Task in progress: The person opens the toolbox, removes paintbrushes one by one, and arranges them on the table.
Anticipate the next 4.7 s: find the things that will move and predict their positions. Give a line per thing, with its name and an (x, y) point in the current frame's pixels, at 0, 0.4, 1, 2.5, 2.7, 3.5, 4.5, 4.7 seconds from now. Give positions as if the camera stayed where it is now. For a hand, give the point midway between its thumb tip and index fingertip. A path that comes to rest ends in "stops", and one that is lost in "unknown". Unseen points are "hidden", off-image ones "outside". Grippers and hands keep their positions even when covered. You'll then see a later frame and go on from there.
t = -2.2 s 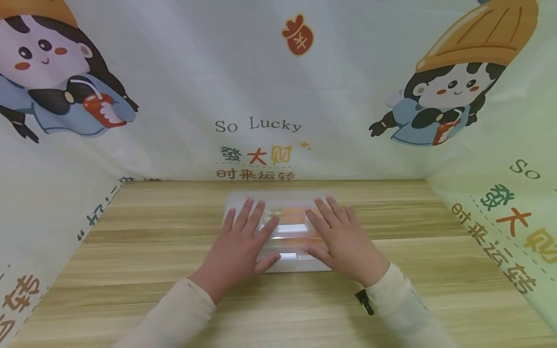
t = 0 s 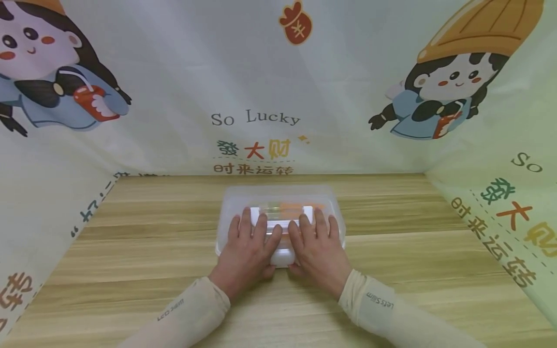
left hand: (269, 240) (270, 240) (270, 242) (267, 244) (255, 239) (249, 237) (256, 226) (256, 223)
right hand: (285, 239) (285, 240) (284, 241) (289, 238) (300, 233) (307, 227) (306, 223) (306, 222)

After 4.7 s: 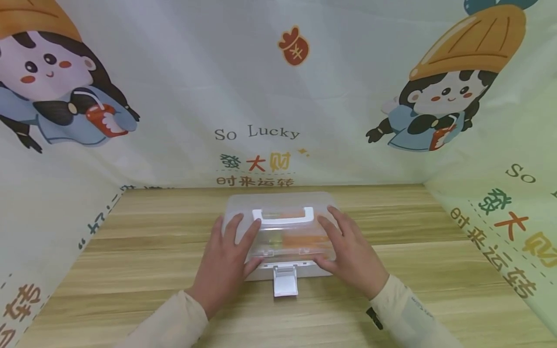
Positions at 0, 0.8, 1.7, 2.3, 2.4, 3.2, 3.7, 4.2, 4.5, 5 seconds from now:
white plastic toolbox with clear lid: (283, 236) (283, 233) (282, 233) (283, 232) (283, 231) (283, 226) stops
left hand: (258, 235) (255, 222) (257, 237) stops
right hand: (306, 233) (308, 220) (307, 209) (307, 200) (307, 199) (304, 181) (300, 177) (296, 175) (294, 171) unknown

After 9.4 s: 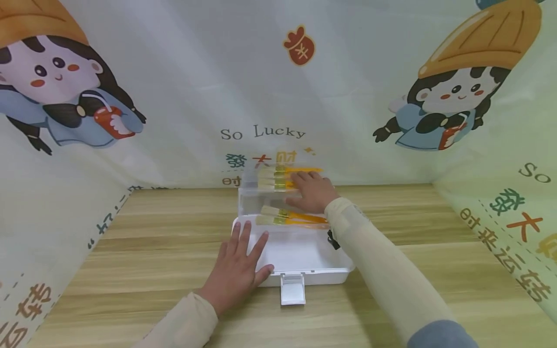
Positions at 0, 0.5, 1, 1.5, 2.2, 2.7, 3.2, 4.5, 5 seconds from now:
right hand: (281, 186) (280, 187) (281, 182) (281, 203) stops

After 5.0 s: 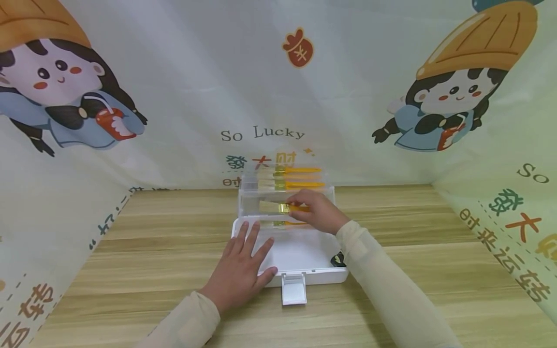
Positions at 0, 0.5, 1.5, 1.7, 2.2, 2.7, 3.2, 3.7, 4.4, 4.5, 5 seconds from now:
orange-handled paintbrush: (294, 209) (297, 203) (312, 194) (318, 194) (341, 196) (365, 199) (376, 204) (378, 210) (375, 216) stops
right hand: (280, 208) (283, 202) (296, 194) (302, 194) (325, 195) (346, 198) (357, 202) (359, 208) (357, 213) (358, 214) (354, 198)

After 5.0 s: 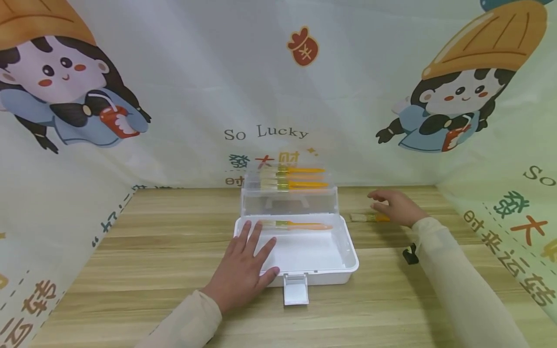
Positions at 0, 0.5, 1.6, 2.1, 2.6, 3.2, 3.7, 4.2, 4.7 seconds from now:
orange-handled paintbrush: (296, 225) (296, 225) (296, 225) (295, 223) (294, 220) (294, 218) (294, 218) (294, 215) (296, 212)
right hand: (356, 199) (333, 196) (283, 208) (279, 215) (279, 215) (278, 217) (279, 218) (279, 216) (281, 212)

